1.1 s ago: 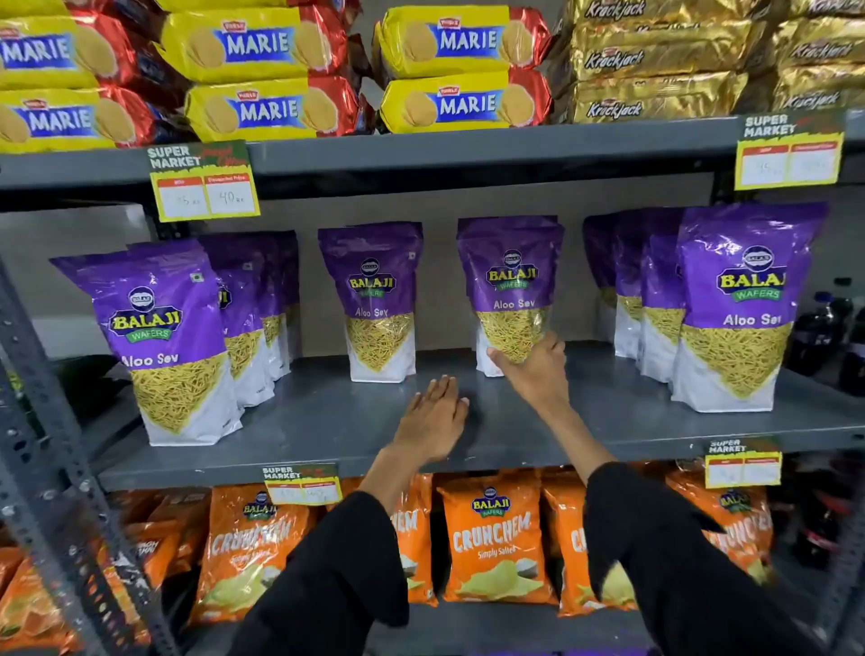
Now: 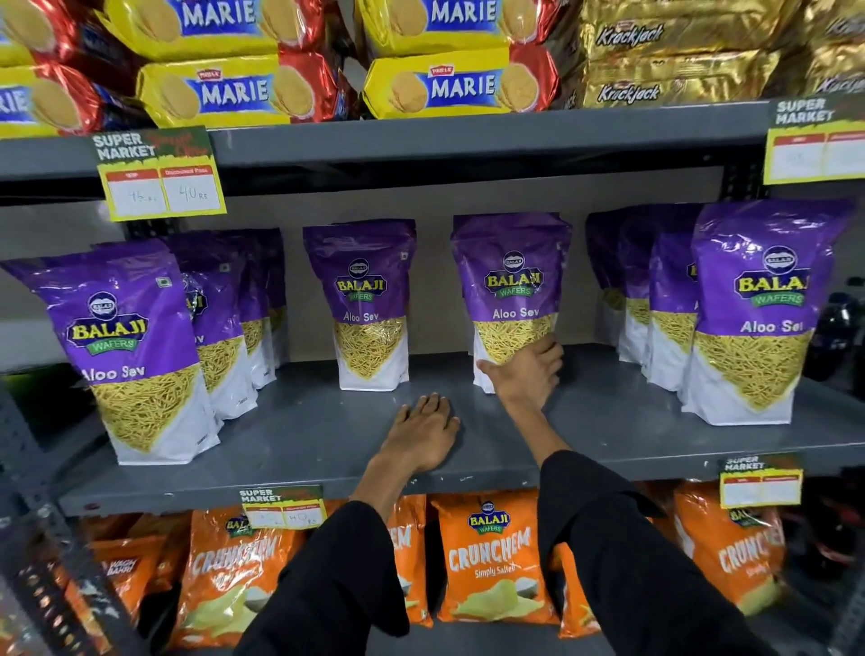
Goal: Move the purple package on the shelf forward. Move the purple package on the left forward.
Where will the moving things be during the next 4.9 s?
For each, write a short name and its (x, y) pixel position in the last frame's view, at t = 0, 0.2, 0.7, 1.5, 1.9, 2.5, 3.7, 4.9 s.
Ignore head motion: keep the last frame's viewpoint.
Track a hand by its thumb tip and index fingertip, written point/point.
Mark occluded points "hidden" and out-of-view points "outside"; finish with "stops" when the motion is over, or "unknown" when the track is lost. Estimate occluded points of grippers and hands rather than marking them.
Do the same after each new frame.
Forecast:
purple Balaji Aloo Sev packet: (512, 303) (517, 306) (529, 322) (532, 322) (532, 321) (536, 321) (531, 326) (531, 326)
purple Balaji Aloo Sev packet: (365, 306) (365, 306) (365, 306) (365, 306) (365, 306) (365, 306) (362, 303) (337, 343)
left hand: (454, 417)/(444, 395) (453, 416)/(444, 396) (454, 418)/(442, 400) (453, 421)/(444, 407) (455, 421)/(445, 407) (450, 418)/(443, 394) (292, 430)/(294, 406) (291, 432)/(292, 407)
right hand: (475, 366)/(553, 341) (477, 374)/(562, 347) (488, 398)/(583, 369) (493, 397)/(583, 375) (491, 393)/(580, 372) (502, 394)/(574, 366) (324, 360)/(404, 337) (294, 419)/(389, 378)

